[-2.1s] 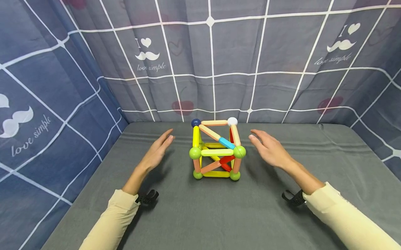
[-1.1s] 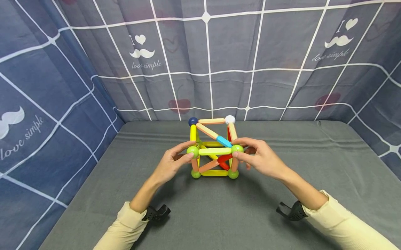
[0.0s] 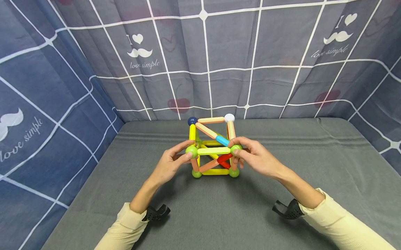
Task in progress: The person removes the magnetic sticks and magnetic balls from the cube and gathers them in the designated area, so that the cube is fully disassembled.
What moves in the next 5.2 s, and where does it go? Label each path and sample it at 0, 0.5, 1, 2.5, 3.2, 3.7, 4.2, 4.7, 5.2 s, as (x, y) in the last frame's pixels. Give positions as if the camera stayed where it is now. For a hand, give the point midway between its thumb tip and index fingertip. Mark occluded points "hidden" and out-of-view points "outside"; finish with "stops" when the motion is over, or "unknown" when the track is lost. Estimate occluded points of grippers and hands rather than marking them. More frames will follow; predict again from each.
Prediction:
green magnetic ball: (236, 150) (236, 150) (238, 154) (250, 154) (269, 155) (275, 156) (275, 167) (274, 164) (264, 143)
short red magnetic stick: (224, 158) (224, 158) (225, 160) (234, 155) (254, 155) (265, 154) (265, 161) (268, 166) (269, 166)
right hand: (229, 152) (229, 153) (230, 156) (243, 155) (264, 155) (268, 157) (268, 169) (268, 164) (262, 143)

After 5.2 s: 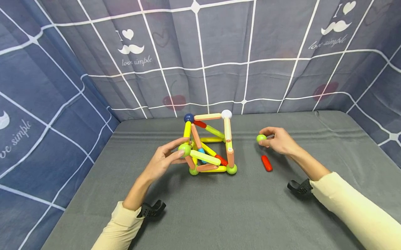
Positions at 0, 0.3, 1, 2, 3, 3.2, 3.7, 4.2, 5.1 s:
long peach magnetic stick: (228, 129) (228, 129) (228, 129) (232, 132) (267, 185) (271, 193) (274, 196) stops
right hand: (259, 140) (256, 136) (244, 122) (229, 125) (261, 178) (264, 185) (266, 189) (268, 188) (233, 161)

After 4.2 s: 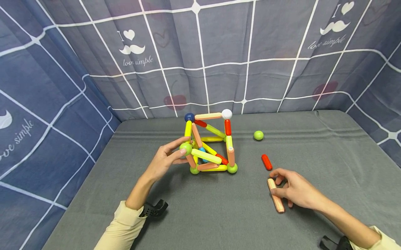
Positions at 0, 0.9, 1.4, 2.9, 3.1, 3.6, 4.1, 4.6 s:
long peach magnetic stick: (231, 156) (231, 156) (231, 155) (275, 178) (281, 185) (284, 193) (282, 194) (282, 198)
right hand: (268, 187) (233, 160) (227, 162) (269, 171) (276, 176) (278, 186) (277, 187) (276, 179)

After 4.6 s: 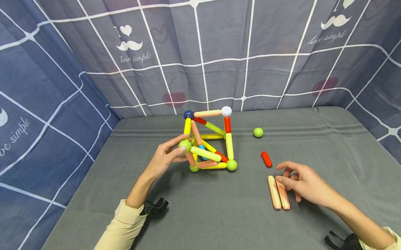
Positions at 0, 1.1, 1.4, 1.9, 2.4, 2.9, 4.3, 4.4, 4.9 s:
long lime magnetic stick: (206, 153) (205, 154) (205, 153) (204, 153) (208, 156) (221, 157) (289, 189) (288, 190) (284, 179)
right hand: (276, 177) (209, 158) (208, 156) (202, 156) (208, 158) (219, 154) (285, 183) (284, 184) (284, 178)

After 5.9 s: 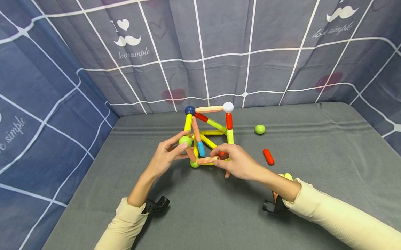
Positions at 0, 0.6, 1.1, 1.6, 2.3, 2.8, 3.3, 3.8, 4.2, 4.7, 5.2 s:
long peach magnetic stick: (209, 160) (213, 160) (218, 163) (232, 170) (258, 174) (278, 177) (300, 182) (302, 187) (302, 188) (294, 178) (294, 178)
right hand: (210, 162) (217, 159) (220, 157) (231, 160) (251, 160) (269, 164) (292, 170) (294, 177) (294, 179) (286, 166) (227, 151)

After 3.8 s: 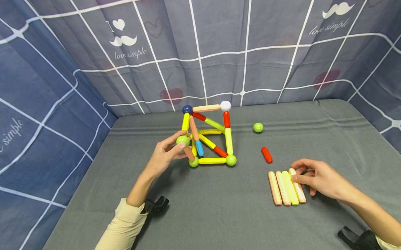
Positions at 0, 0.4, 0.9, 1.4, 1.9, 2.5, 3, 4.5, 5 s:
long peach magnetic stick: (298, 185) (297, 186) (287, 176) stops
short blue magnetic stick: (199, 148) (199, 148) (199, 148) (199, 148) (199, 148) (200, 149) (203, 148) (259, 146) (272, 150)
right hand: (291, 175) (291, 177) (284, 164) (224, 150) (196, 140) (195, 141) (199, 141) (257, 141) (270, 146)

